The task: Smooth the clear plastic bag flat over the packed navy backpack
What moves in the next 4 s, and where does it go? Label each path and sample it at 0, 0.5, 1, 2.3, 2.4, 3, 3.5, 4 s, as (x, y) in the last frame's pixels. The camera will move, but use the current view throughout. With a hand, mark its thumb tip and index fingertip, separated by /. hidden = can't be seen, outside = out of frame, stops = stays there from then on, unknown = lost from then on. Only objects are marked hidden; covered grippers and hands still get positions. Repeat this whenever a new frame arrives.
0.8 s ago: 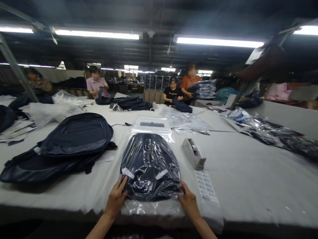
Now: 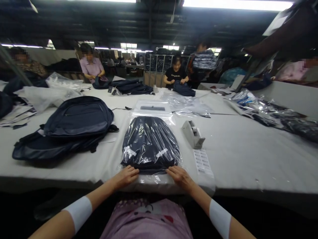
left hand: (136, 177)/(137, 178) (145, 171)/(152, 169) (147, 168)/(148, 170) (151, 182)/(151, 171) (149, 179)/(152, 171) (149, 177)/(151, 170) (148, 181)/(152, 172) (147, 174)/(152, 171)
right hand: (170, 174)/(166, 173) (163, 175)/(162, 179) (164, 175)/(162, 179) (160, 174)/(158, 178) (160, 177)/(158, 180) (185, 174)/(180, 171) (180, 183)/(175, 175) (170, 175)/(169, 178)

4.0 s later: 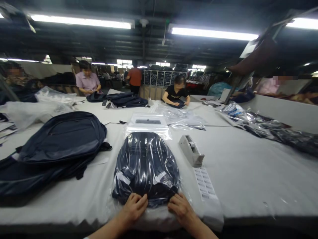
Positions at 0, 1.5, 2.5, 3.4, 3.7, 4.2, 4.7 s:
navy backpack in clear plastic bag: (147, 167) (146, 163) (146, 161) stops
left hand: (143, 205)/(148, 201) (147, 207)/(145, 196) (143, 183)/(148, 181) (141, 188)/(155, 182) (141, 188)/(155, 182) (140, 188)/(154, 181) (143, 188)/(147, 183)

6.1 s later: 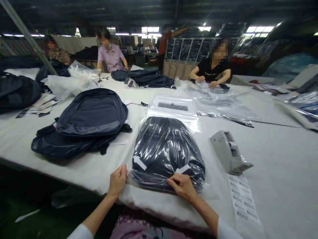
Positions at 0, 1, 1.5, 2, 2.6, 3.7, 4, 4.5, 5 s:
navy backpack in clear plastic bag: (167, 153) (170, 153) (172, 141) (170, 154) (169, 154) (169, 156) (170, 157) (168, 157) (167, 158)
left hand: (126, 166)/(127, 175) (132, 184)/(135, 182) unknown
right hand: (169, 179)/(171, 185) (168, 177)/(175, 185) (159, 149)/(161, 151) (178, 171)/(176, 172) (210, 184)/(209, 190) (197, 206)/(197, 197) (205, 219)/(198, 214) (202, 216)/(196, 213) (203, 200)/(201, 200)

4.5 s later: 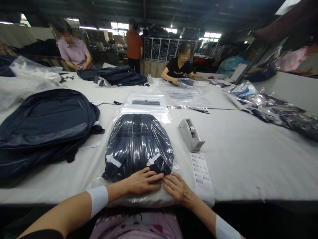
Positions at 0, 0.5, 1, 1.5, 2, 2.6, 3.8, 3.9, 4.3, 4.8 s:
left hand: (153, 187)/(159, 186) (158, 178)/(154, 179) (158, 167)/(154, 172) (158, 167)/(154, 171) (158, 185)/(154, 175) (134, 172)/(131, 176) (154, 172)/(153, 172) (154, 172)/(153, 172) (155, 177)/(161, 170) (155, 178)/(161, 170)
right hand: (168, 188)/(165, 188) (169, 175)/(168, 176) (176, 155)/(175, 157) (166, 171)/(165, 174) (158, 172)/(158, 174) (158, 169)/(158, 172) (174, 171)/(175, 165) (175, 168)/(177, 171) (189, 152)/(189, 154) (201, 137)/(201, 142)

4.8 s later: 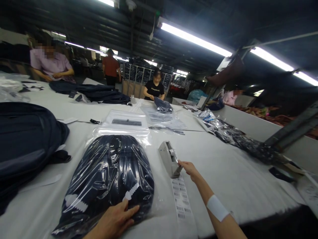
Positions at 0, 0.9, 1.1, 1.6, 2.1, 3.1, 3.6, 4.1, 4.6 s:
navy backpack in clear plastic bag: (110, 183) (109, 184) (112, 178) (110, 177) (110, 182) (112, 175) stops
left hand: (129, 219)/(138, 206) (130, 219)/(138, 206) (130, 219)/(137, 206) (127, 210)/(135, 201) (129, 211)/(136, 197) (117, 172)/(122, 172) outside outside (62, 217)/(63, 223)
right hand: (178, 160)/(178, 165) (181, 173)/(182, 179) (181, 175)/(182, 181) (149, 203)/(150, 208) (133, 207)/(135, 201) (104, 234)/(108, 203) (103, 227)/(103, 224) (107, 219)/(105, 215) (108, 208)/(109, 212)

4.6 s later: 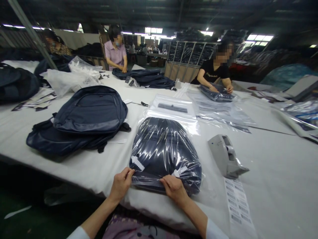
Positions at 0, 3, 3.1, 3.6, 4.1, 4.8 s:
navy backpack in clear plastic bag: (165, 154) (161, 160) (160, 160) (164, 156) (163, 155) (164, 158)
left hand: (133, 171)/(133, 175) (135, 169)/(128, 177) (135, 169)/(128, 176) (132, 168)/(126, 173) stops
right hand: (162, 180)/(162, 183) (250, 185)/(249, 192) (255, 191)/(251, 197) (162, 177)/(164, 182) (142, 175)/(147, 174) (142, 182)/(143, 164)

